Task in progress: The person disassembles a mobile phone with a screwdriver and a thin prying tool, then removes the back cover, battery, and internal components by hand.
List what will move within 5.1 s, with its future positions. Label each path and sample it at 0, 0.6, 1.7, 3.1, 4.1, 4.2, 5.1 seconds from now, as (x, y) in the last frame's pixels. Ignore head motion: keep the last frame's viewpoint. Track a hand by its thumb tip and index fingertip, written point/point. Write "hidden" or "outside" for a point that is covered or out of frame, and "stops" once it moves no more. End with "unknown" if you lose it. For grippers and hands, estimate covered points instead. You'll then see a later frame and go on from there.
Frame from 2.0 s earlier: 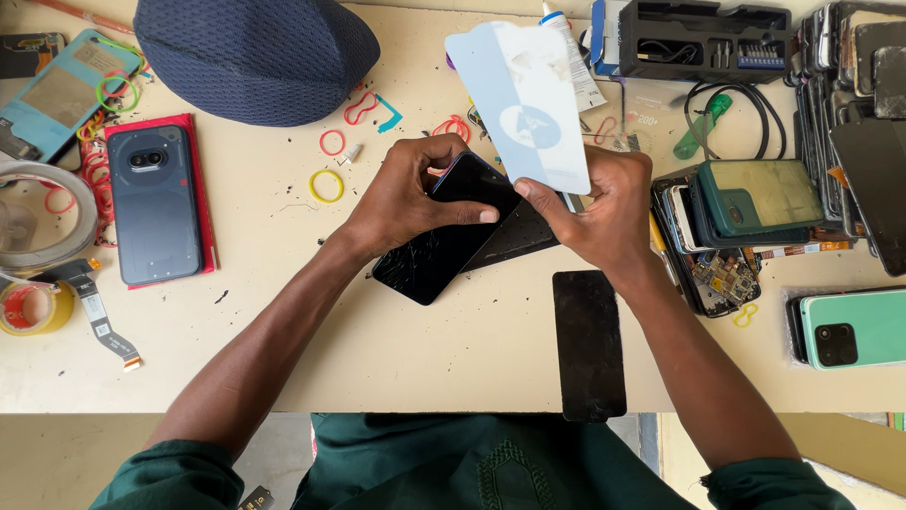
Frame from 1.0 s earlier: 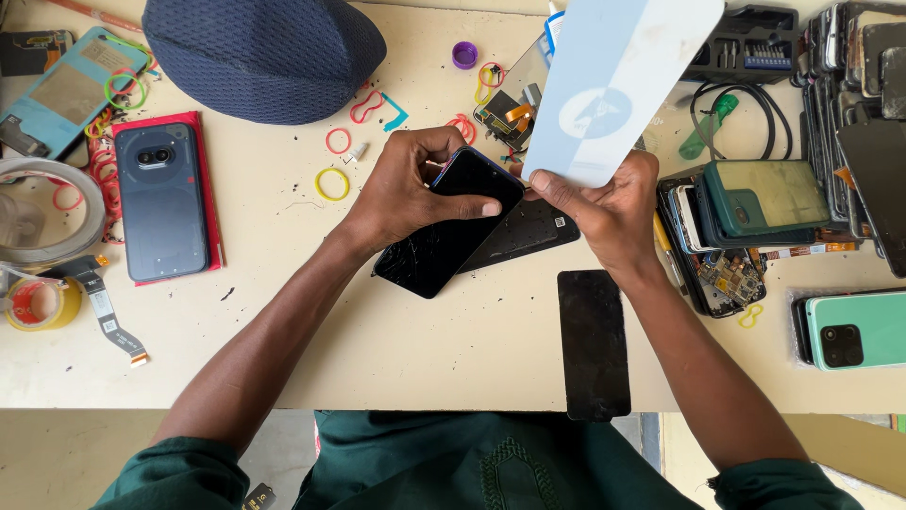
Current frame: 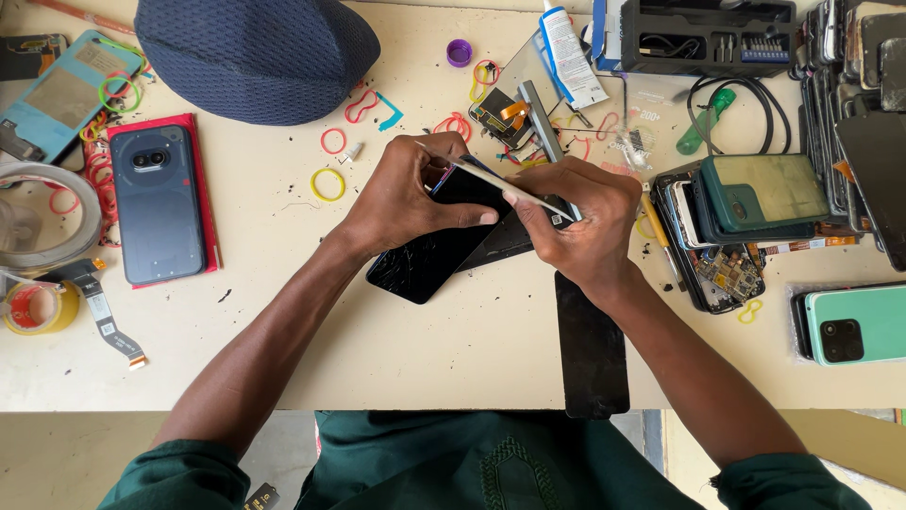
blue phone with cracked screen: (440, 229) (458, 250) (436, 140) (431, 143) (438, 158) stops
thin glossy prying card: (495, 180) (479, 119) (622, 103) (607, 134) (607, 112) (576, 156) (608, 131)
left hand: (491, 221)/(451, 194) (513, 237)/(501, 190) (427, 133)/(430, 119) (433, 135)/(433, 124) (459, 152)/(443, 132) (462, 155)/(444, 132) (454, 139)/(449, 133)
right hand: (516, 192)/(517, 180) (510, 187)/(513, 165) (526, 170)/(534, 162) (531, 167)/(541, 153) (518, 184)/(528, 171) (510, 190)/(523, 172) (511, 190)/(520, 181)

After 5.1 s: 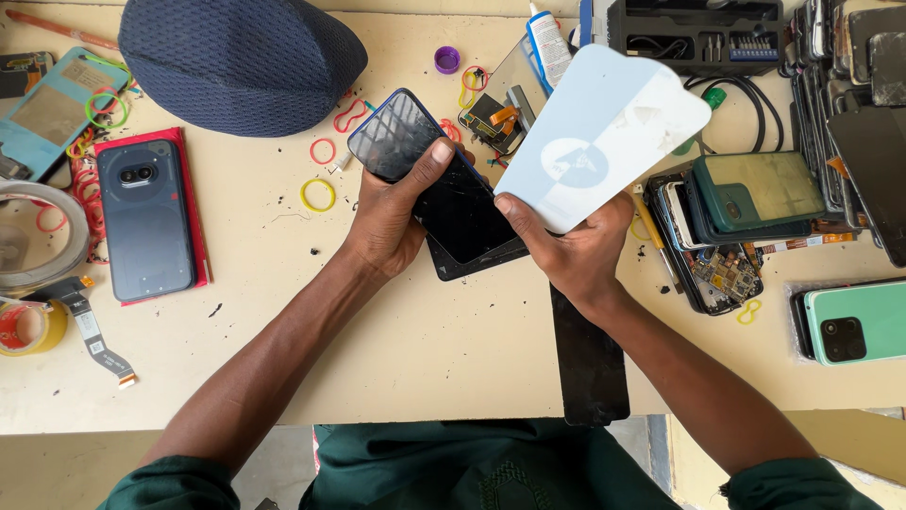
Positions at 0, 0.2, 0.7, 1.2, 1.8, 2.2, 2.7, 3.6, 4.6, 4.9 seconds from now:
blue phone with cracked screen: (432, 177) (443, 187) (457, 203) (466, 229) (466, 243) (456, 259) (451, 275) (461, 154) (426, 149) (429, 163)
thin glossy prying card: (600, 140) (597, 140) (584, 137) (603, 102) (593, 93) (485, 176) (484, 189) (636, 83) (621, 140) (622, 131)
left hand: (447, 152)/(443, 145) (463, 168)/(457, 152) (473, 171)/(477, 157) (502, 208)/(497, 187) (509, 238)/(495, 187) (501, 246)/(487, 172) (501, 275)/(507, 225) (451, 165)/(427, 139) (472, 166)/(455, 105) (481, 177)/(467, 127)
right hand: (505, 201)/(514, 192) (508, 203)/(517, 196) (505, 193)/(513, 187) (516, 188)/(521, 188) (535, 174)/(537, 175) (514, 197)/(517, 189) (510, 208)/(497, 185) (555, 147)/(557, 133) (516, 176)/(537, 152) (522, 176)/(556, 148)

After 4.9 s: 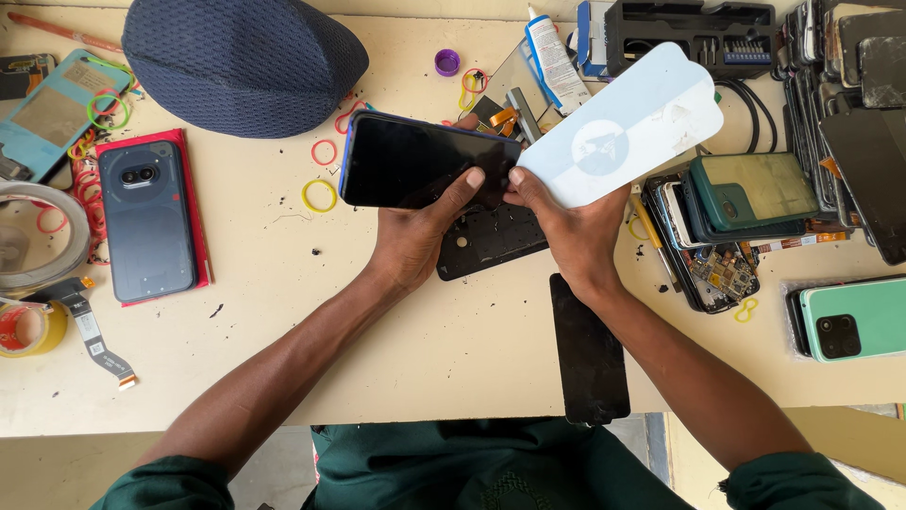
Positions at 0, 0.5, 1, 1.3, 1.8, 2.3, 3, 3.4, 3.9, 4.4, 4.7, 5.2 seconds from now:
blue phone with cracked screen: (429, 163) (439, 170) (439, 167) (418, 136) (423, 132) (460, 168) (424, 147) (432, 149) (429, 149) (421, 157) (424, 157) (427, 171)
thin glossy prying card: (620, 130) (625, 122) (595, 131) (617, 107) (587, 87) (549, 143) stops
left hand: (481, 177)/(467, 127) (486, 195)/(481, 174) (487, 201)/(485, 173) (464, 172)/(446, 129) (436, 150)/(404, 108) (479, 206)/(414, 99) (453, 174)/(362, 99) (462, 182)/(370, 87) (444, 181)/(375, 98) (427, 182)/(415, 103) (424, 179)/(412, 102) (400, 201)/(444, 178)
right hand: (521, 175)/(555, 148) (528, 176)/(552, 151) (531, 183)/(542, 165) (530, 168)/(540, 148) (542, 161)/(573, 99) (561, 138)/(589, 93) (484, 222)/(485, 199) (493, 228)/(483, 185) (482, 229)/(476, 185) (465, 237)/(468, 210) (475, 228)/(477, 212) (446, 270)/(486, 240)

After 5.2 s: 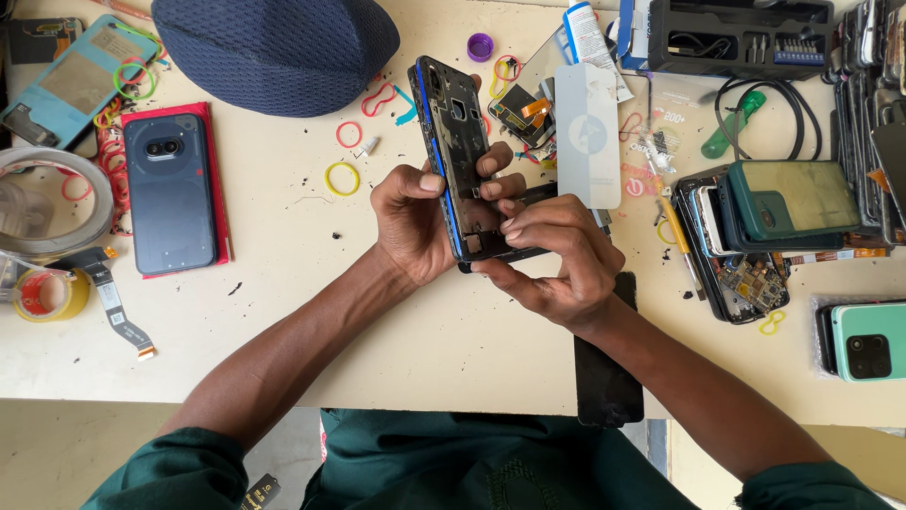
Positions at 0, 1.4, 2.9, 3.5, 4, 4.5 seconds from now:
blue phone with cracked screen: (462, 160) (478, 168) (469, 133) (468, 134) (463, 133) (478, 128)
grey electric screwdriver: (602, 217) (602, 217) (617, 146) (653, 129) (576, 61) (547, 87)
left hand: (432, 190)/(478, 169) (423, 192)/(529, 169) (437, 156)/(490, 107) (434, 156)/(488, 107) (432, 152)/(490, 111) (448, 148)/(468, 104)
right hand: (473, 264)/(518, 235) (456, 272)/(459, 265) (654, 200)/(674, 121) (680, 160)/(689, 130) (621, 111)/(575, 124) (565, 146)/(527, 123)

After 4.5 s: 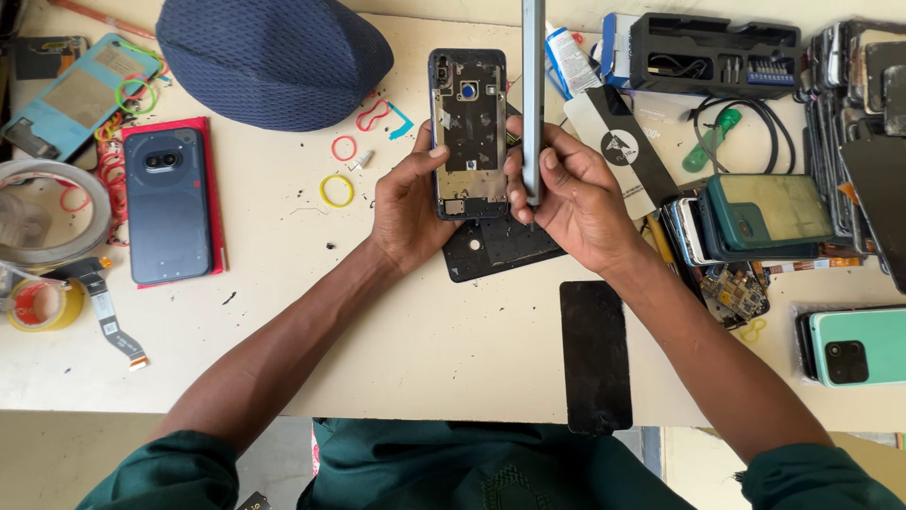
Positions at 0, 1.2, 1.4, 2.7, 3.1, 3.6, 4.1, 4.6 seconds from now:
blue phone with cracked screen: (470, 135) (482, 110) (482, 114) (478, 111) (477, 108) (480, 108) stops
grey electric screwdriver: (534, 96) (623, 127) (618, 144) (610, 189) (610, 192) (619, 179) stops
left hand: (441, 153)/(460, 113) (480, 204)/(455, 91) (482, 209)/(458, 94) (490, 203)/(464, 89) (486, 206)/(463, 89) (491, 205)/(465, 88) (482, 215)/(470, 90) (483, 211)/(470, 90)
right hand: (552, 151)/(516, 130) (614, 132)/(589, 117) (585, 158)/(578, 139) (561, 185)/(569, 170) (559, 189)/(567, 171) (567, 184)/(574, 170) (565, 187)/(574, 173) (563, 191)/(572, 175)

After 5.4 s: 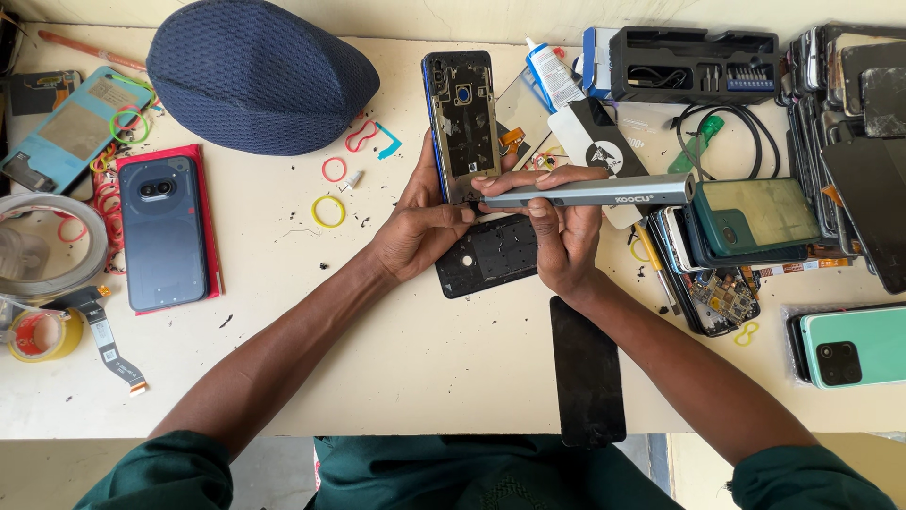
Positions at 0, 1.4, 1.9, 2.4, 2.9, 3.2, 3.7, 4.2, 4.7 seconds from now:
blue phone with cracked screen: (463, 132) (468, 147) (463, 149) (458, 142) (457, 143) (461, 144) (456, 150) (470, 149) (466, 167)
grey electric screwdriver: (585, 193) (613, 182) (565, 101) (544, 148) (524, 141) stops
left hand: (465, 224)/(447, 112) (448, 164)/(453, 111) (441, 166)/(484, 131) (413, 147)/(484, 140) (417, 149)/(473, 144) (421, 154)/(476, 147) (420, 152)/(482, 145) (423, 148)/(487, 131) (382, 138)/(485, 127)
right hand: (538, 201)/(544, 183) (577, 190)/(574, 174) (558, 143)/(564, 139) (538, 168)/(560, 156) (482, 241)/(488, 198) (484, 237)/(484, 200) (488, 232)/(493, 194) (474, 248)/(512, 198) (461, 251)/(509, 213)

